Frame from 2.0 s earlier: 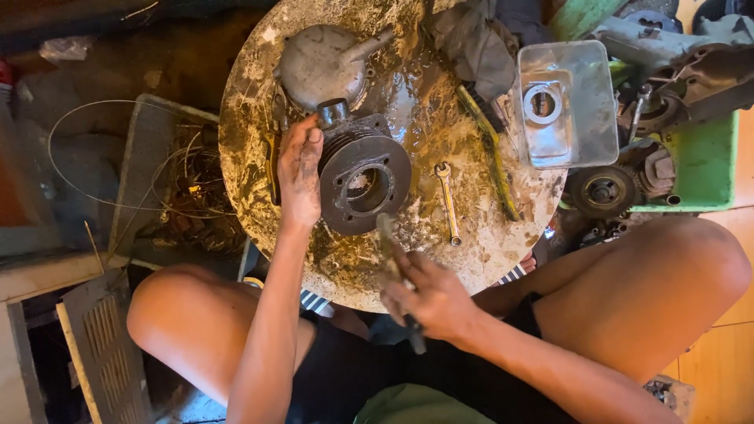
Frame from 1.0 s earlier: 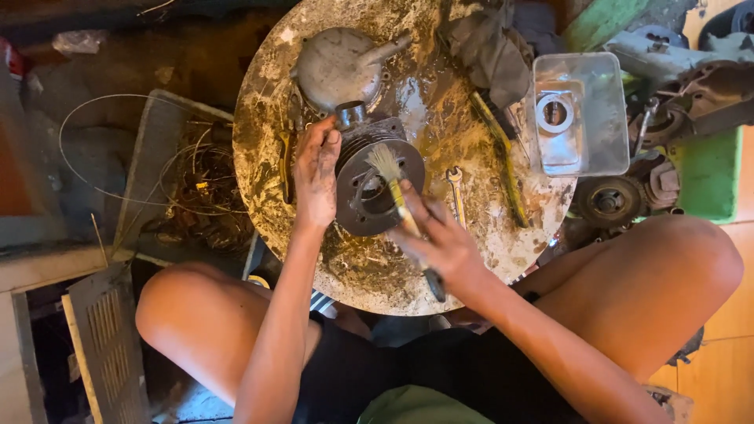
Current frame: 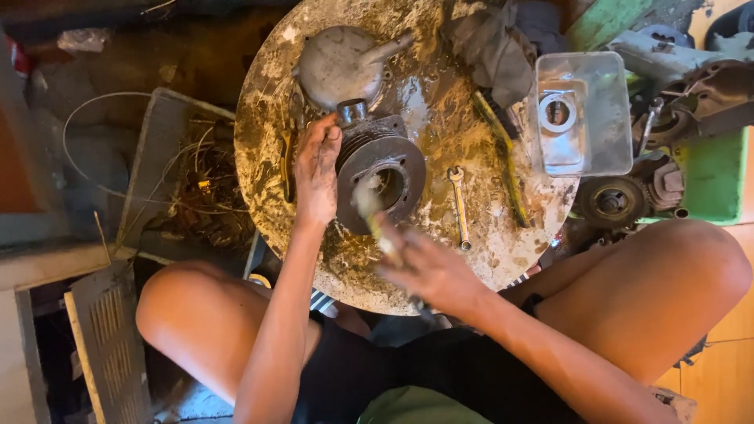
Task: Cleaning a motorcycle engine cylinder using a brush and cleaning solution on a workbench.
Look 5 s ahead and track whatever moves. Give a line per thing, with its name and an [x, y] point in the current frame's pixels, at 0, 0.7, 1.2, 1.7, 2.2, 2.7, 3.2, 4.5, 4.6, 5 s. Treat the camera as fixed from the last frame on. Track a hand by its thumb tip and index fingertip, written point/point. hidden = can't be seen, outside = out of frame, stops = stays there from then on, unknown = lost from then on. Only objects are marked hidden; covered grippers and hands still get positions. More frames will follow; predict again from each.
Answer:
paintbrush with yellow and black handle: [390, 245] [408, 228] [400, 234] [395, 234] [403, 229] [396, 235] [393, 240] [408, 230] [396, 237] [399, 238]
left hand: [331, 128]/[335, 115] [344, 131]/[343, 116] [340, 132]/[338, 116] [343, 139]/[339, 119] stops
right hand: [391, 255]/[380, 253] [392, 233]/[381, 232] [387, 250]/[372, 252] [383, 241]/[370, 242] [387, 237]/[377, 241] [382, 244]/[376, 248] [381, 251]/[377, 259] [394, 239]/[383, 239] [386, 248]/[375, 249] [386, 249]/[378, 252]

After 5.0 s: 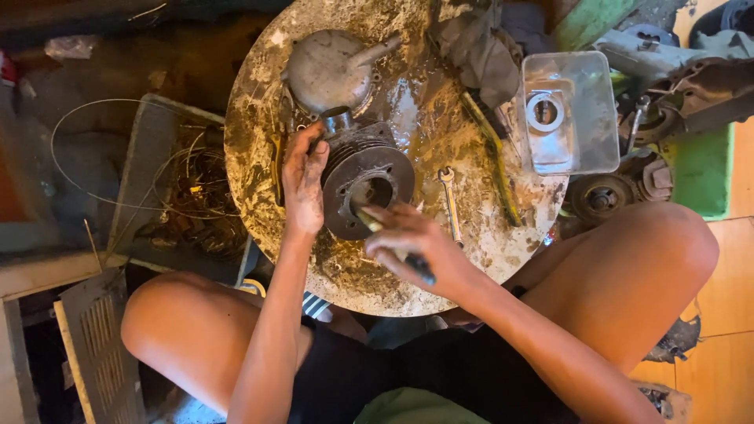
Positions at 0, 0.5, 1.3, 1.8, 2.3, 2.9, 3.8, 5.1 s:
paintbrush with yellow and black handle: [389, 239] [402, 231] [401, 236] [401, 232] [404, 231] [403, 221] [390, 230] [390, 235]
right hand: [375, 251]/[368, 253] [386, 235]/[369, 234] [388, 234]/[379, 225] [384, 230]/[374, 223] [388, 230]/[380, 220] [387, 223]/[381, 225] [383, 231]/[382, 216] [382, 234]/[377, 217]

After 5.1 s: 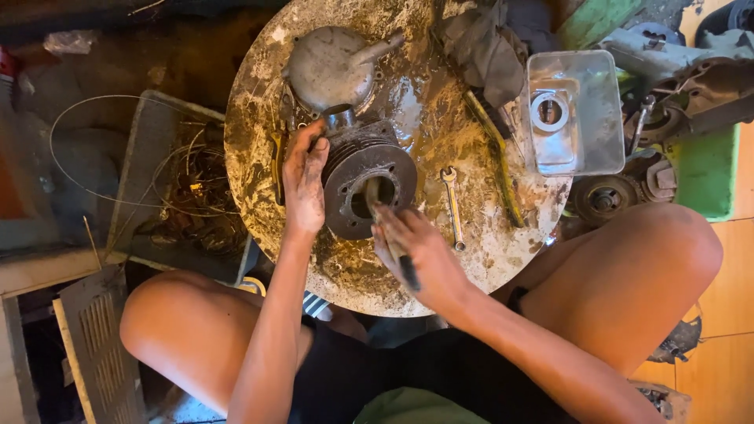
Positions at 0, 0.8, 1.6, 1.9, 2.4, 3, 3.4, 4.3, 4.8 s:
paintbrush with yellow and black handle: [391, 236] [393, 242] [395, 237] [396, 236] [397, 234] [400, 232] [405, 223] [407, 229] [405, 233]
right hand: [383, 235]/[378, 217] [378, 236]/[374, 224] [380, 234]/[375, 222] [383, 231]/[378, 220] [378, 235]/[378, 229] [387, 230]/[382, 229] [395, 229]/[401, 233] [387, 232]/[394, 237] [384, 235]/[388, 233]

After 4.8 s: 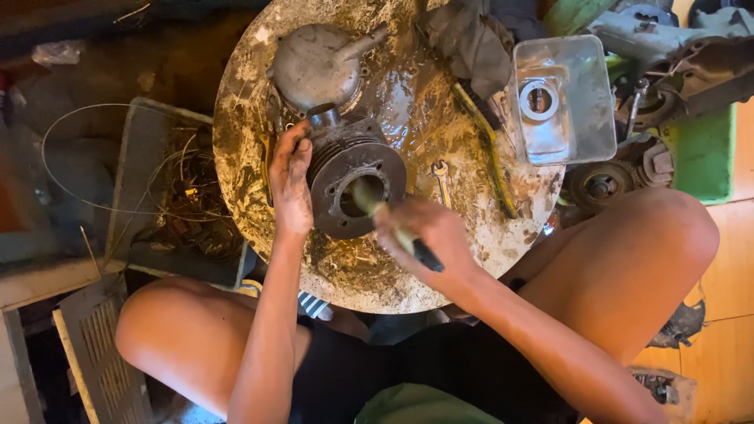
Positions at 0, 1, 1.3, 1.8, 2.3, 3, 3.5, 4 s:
dark finned engine cylinder: [355, 179] [354, 178] [356, 180] [355, 179] [355, 175] [355, 177] [347, 189] [342, 194]
paintbrush with yellow and black handle: [397, 230] [392, 220] [400, 213] [394, 216] [403, 203] [406, 202] [392, 226] [394, 237]
left hand: [305, 144]/[310, 125] [305, 146]/[310, 128] [304, 146]/[311, 128] [301, 147]/[306, 127] [354, 164]/[324, 124] [356, 176]/[319, 131] [352, 211]/[313, 148] [343, 217]/[306, 157]
right hand: [375, 233]/[380, 231] [376, 219]/[379, 231] [381, 214]/[384, 226] [374, 216]/[384, 233] [387, 200]/[389, 227] [389, 204]/[387, 216] [374, 219]/[378, 234] [374, 241]/[375, 246]

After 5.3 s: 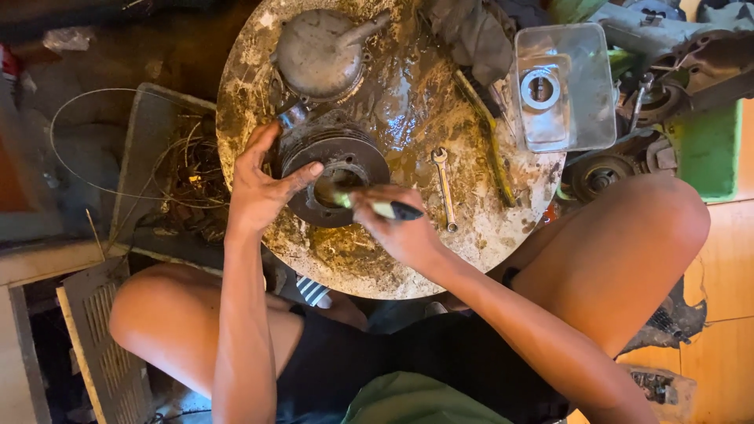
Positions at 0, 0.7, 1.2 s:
paintbrush with yellow and black handle: [372, 206] [424, 201] [573, 94]
left hand: [320, 178]/[291, 134] [319, 169]/[283, 126] [317, 170]/[276, 125]
right hand: [353, 203]/[346, 210] [410, 194]/[410, 211] [565, 85]/[573, 68]

